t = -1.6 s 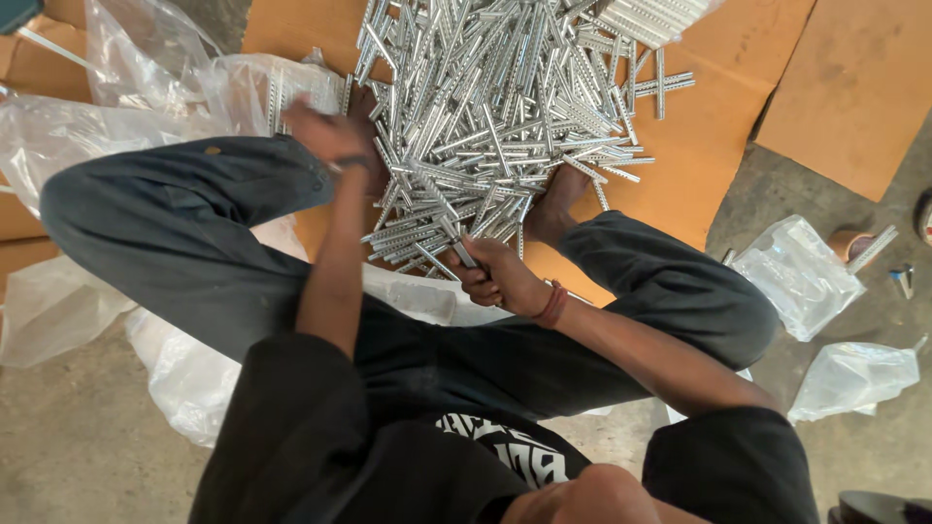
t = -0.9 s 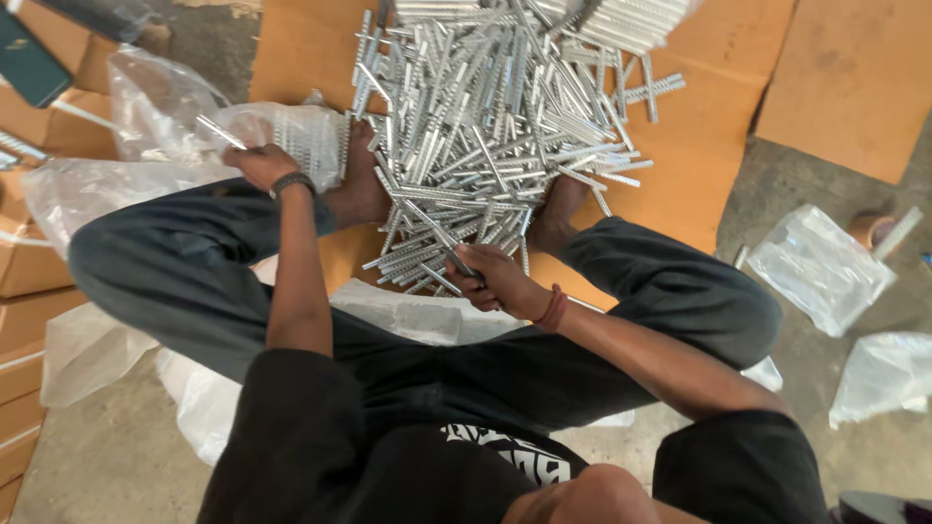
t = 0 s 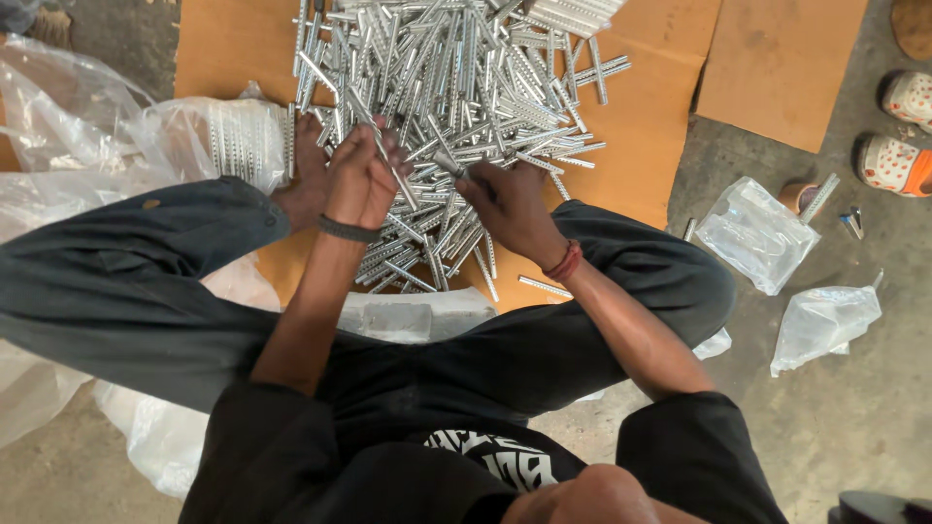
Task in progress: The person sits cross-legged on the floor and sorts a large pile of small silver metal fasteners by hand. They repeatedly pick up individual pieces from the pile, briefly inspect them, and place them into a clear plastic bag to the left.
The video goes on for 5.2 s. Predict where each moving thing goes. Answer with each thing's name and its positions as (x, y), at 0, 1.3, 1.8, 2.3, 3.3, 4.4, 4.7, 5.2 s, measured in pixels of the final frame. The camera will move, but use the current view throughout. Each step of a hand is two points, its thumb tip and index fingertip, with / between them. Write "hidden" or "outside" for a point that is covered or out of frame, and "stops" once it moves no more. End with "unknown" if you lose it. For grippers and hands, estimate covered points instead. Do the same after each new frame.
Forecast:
short grey metal hand tool: (453, 169) (428, 260) (428, 252) (425, 228) (424, 273) (443, 220) (446, 220) (432, 263)
perforated silver metal rod: hidden hidden hidden hidden hidden (354, 142) (374, 155) (361, 132)
left hand: (370, 129)/(386, 124) (313, 150)/(296, 147) (234, 142)/(211, 131) (296, 121)/(298, 110) (342, 144)/(320, 143) (336, 133)/(352, 131) (357, 144)/(376, 147) (357, 132)/(385, 156)
right hand: (458, 186)/(475, 194) (431, 255)/(435, 281) (428, 243)/(432, 270) (422, 233)/(442, 243) (427, 261)/(428, 293) (430, 226)/(443, 234) (434, 225)/(447, 231) (438, 246)/(438, 279)

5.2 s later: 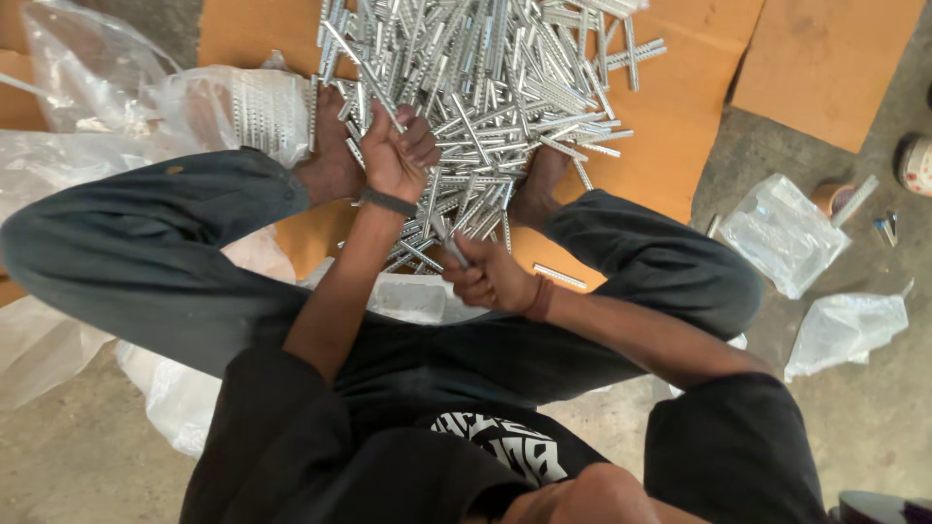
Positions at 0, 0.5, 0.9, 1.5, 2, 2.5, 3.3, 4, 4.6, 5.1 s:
short grey metal hand tool: (451, 246) (438, 254) (439, 254) (467, 191) (460, 195) (434, 260) (438, 247) (492, 147) (494, 177) (532, 143)
perforated silver metal rod: hidden hidden hidden hidden hidden hidden (274, 138) (429, 122) (453, 169) hidden
left hand: (382, 107)/(409, 134) (255, 116)/(239, 103) (278, 121)/(263, 122) (371, 106)/(384, 102) (384, 123)/(405, 130) (310, 119)/(294, 100) (235, 109)/(261, 106) (428, 134)/(437, 117) (461, 176)/(459, 169) (359, 123)/(357, 115)
right hand: (459, 228)/(457, 262) (440, 240)/(444, 272) (438, 243)/(442, 272) (460, 198)/(471, 214) (460, 199)/(468, 212) (438, 249)/(444, 281) (438, 234)/(451, 268) (491, 163)/(497, 164) (502, 184)/(512, 185) (536, 155)/(544, 149)

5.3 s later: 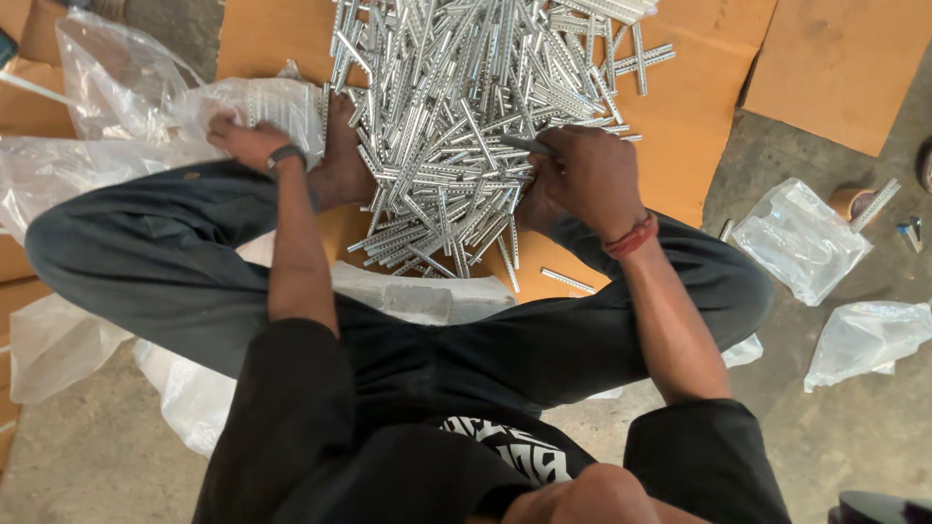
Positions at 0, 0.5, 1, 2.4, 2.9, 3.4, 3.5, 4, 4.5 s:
short grey metal hand tool: (530, 146) (520, 157) (494, 156) (458, 226) (459, 234) (460, 195) (462, 186) (458, 208) (441, 250)
perforated silver metal rod: hidden (261, 122) (365, 76) hidden hidden hidden hidden hidden hidden
perforated silver metal rod: hidden hidden hidden hidden hidden (350, 101) (378, 112) (402, 131) hidden
left hand: (257, 124)/(238, 111) (269, 125)/(256, 126) (360, 79)/(361, 55) (314, 124)/(297, 124) (302, 123)/(294, 125) (334, 101)/(334, 79) (360, 105)/(361, 88) (382, 120)/(411, 136) (383, 115)/(378, 112)
right hand: (536, 158)/(541, 152) (529, 171)/(538, 169) (491, 168)/(501, 166) (459, 214)/(457, 241) (455, 220)/(457, 247) (459, 204)/(472, 215) (462, 200)/(474, 206) (467, 206)/(461, 231) (445, 238)/(452, 269)

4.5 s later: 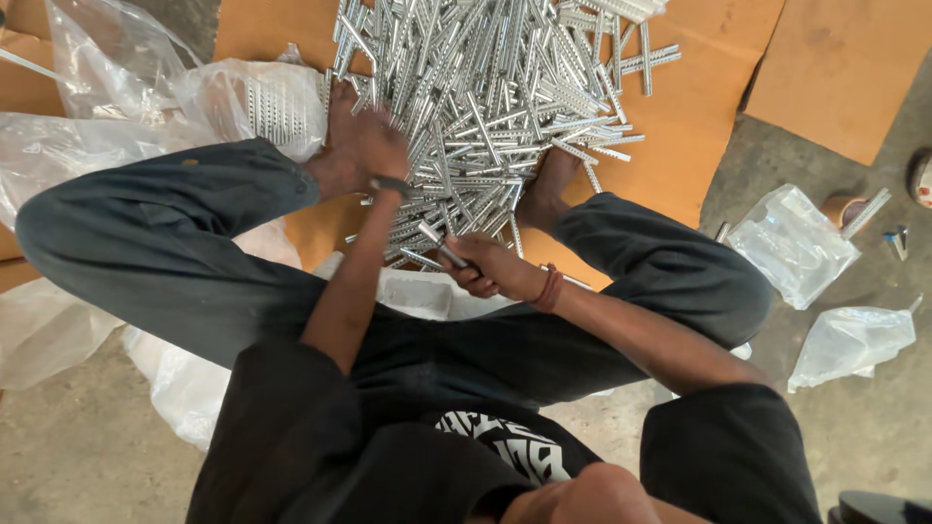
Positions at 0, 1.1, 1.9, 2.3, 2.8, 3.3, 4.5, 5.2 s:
short grey metal hand tool: (446, 249) (450, 236) (507, 145) (500, 157) (534, 170) (532, 155) (513, 135) (491, 179)
perforated silver metal rod: hidden (246, 115) (435, 122) (449, 164) hidden hidden hidden hidden
left hand: (387, 107)/(382, 103) (260, 95)/(269, 98) (426, 128)/(438, 120) (467, 161)/(473, 147) (459, 165)/(442, 180) (258, 98)/(232, 88) (274, 74)/(255, 75) (342, 84)/(355, 59)
right hand: (450, 237)/(456, 269) (456, 232)/(455, 259) (509, 165)/(514, 145) (524, 178)/(515, 154) (541, 192)/(557, 188) (548, 172)/(558, 171) (524, 153)/(534, 144) (494, 188)/(506, 196)

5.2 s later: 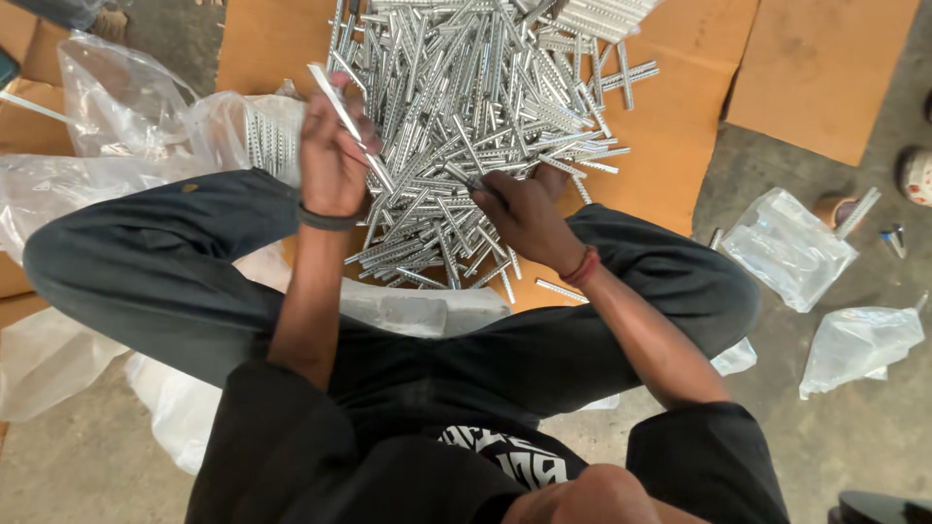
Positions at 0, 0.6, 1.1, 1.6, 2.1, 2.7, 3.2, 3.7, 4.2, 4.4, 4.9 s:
short grey metal hand tool: (473, 186) (452, 195) (438, 262) (462, 230) (465, 232) (451, 216) (490, 149) (465, 177) (502, 163) (500, 161) (490, 176)
perforated silver metal rod: (351, 127) (380, 144) (366, 136) hidden hidden hidden hidden hidden hidden hidden hidden
perforated silver metal rod: hidden hidden hidden hidden hidden hidden (394, 143) (418, 174) hidden hidden hidden
left hand: (328, 105)/(340, 82) (345, 119)/(352, 110) (358, 117)/(371, 127) (263, 142)/(241, 135) (285, 147)/(259, 140) (273, 131)/(246, 115) (399, 143)/(395, 137) (438, 180)/(427, 173) (376, 148)/(375, 148) (270, 124)/(255, 111) (257, 120)/(239, 118)
right hand: (476, 195)/(489, 202) (464, 211)/(480, 216) (447, 244)/(450, 277) (462, 210)/(456, 237) (464, 216)/(461, 244) (453, 209)/(451, 234) (487, 165)/(489, 146) (481, 192)/(486, 186) (516, 177)/(522, 171) (516, 175)/(520, 171) (504, 189)/(510, 183)

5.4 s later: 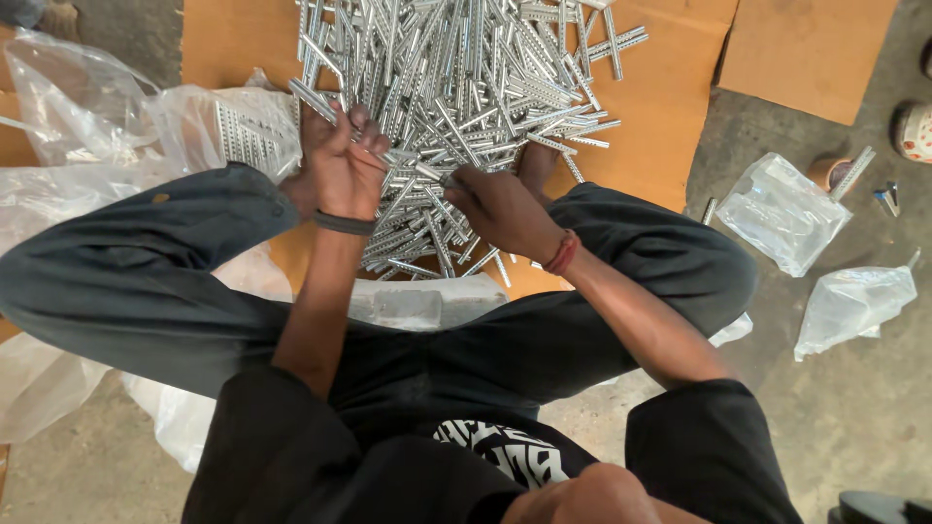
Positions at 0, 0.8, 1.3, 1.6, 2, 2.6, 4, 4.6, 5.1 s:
short grey metal hand tool: (441, 178) (425, 252) (431, 246) (425, 223) (440, 192) (453, 187) (436, 225) (428, 212) (475, 132)
perforated silver metal rod: hidden hidden hidden (231, 129) (365, 132) (374, 142) hidden hidden hidden
perforated silver metal rod: hidden hidden hidden hidden hidden hidden hidden (229, 115) (411, 122)
left hand: (339, 111)/(336, 109) (397, 130)/(402, 141) (261, 149)/(254, 143) (241, 108)/(233, 108) (355, 127)/(368, 127) (360, 135)/(374, 134) (230, 119)/(216, 107) (246, 114)/(235, 114) (406, 129)/(416, 114)
right hand: (448, 193)/(459, 190) (429, 241)/(430, 272) (432, 242)/(431, 268) (434, 233)/(439, 253) (441, 210)/(458, 215) (452, 201)/(467, 202) (438, 226)/(448, 251) (431, 219)/(441, 241) (480, 153)/(484, 149)

